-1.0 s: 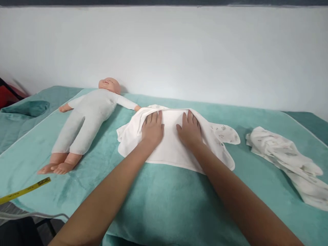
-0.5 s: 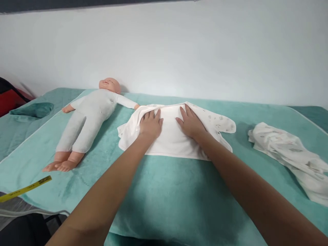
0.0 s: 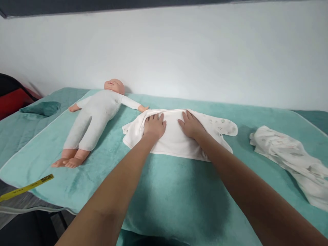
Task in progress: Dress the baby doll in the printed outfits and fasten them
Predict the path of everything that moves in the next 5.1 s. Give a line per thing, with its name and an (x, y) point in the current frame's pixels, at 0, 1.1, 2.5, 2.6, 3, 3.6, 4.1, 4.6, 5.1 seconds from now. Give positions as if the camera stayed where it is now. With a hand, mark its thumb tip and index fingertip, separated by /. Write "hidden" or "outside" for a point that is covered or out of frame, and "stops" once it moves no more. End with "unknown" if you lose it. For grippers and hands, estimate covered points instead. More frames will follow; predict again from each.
left hand: (166, 122)/(163, 115) (137, 129)/(139, 124) (148, 147)/(145, 153) (147, 146)/(145, 153) (146, 145)/(144, 151) (145, 145)/(143, 152) (144, 144)/(141, 153) (152, 154)/(152, 153) (153, 156)/(156, 156)
right hand: (180, 121)/(184, 113) (156, 131)/(159, 122) (176, 125)/(180, 119) (183, 131)/(186, 123) (210, 150)/(218, 144) (209, 149)/(216, 146) (204, 153)/(204, 150) (202, 153)/(197, 144) (191, 164)/(190, 162)

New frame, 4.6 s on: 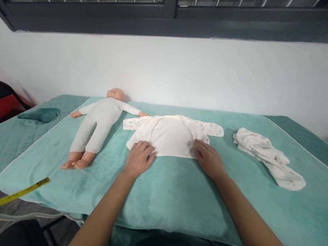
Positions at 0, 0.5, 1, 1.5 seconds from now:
left hand: (154, 153)/(153, 152) (155, 155)/(157, 155) (154, 156)/(155, 158) (156, 157)/(155, 159)
right hand: (196, 151)/(192, 143) (188, 160)/(187, 158) (192, 158)/(191, 161) (190, 159)/(190, 160)

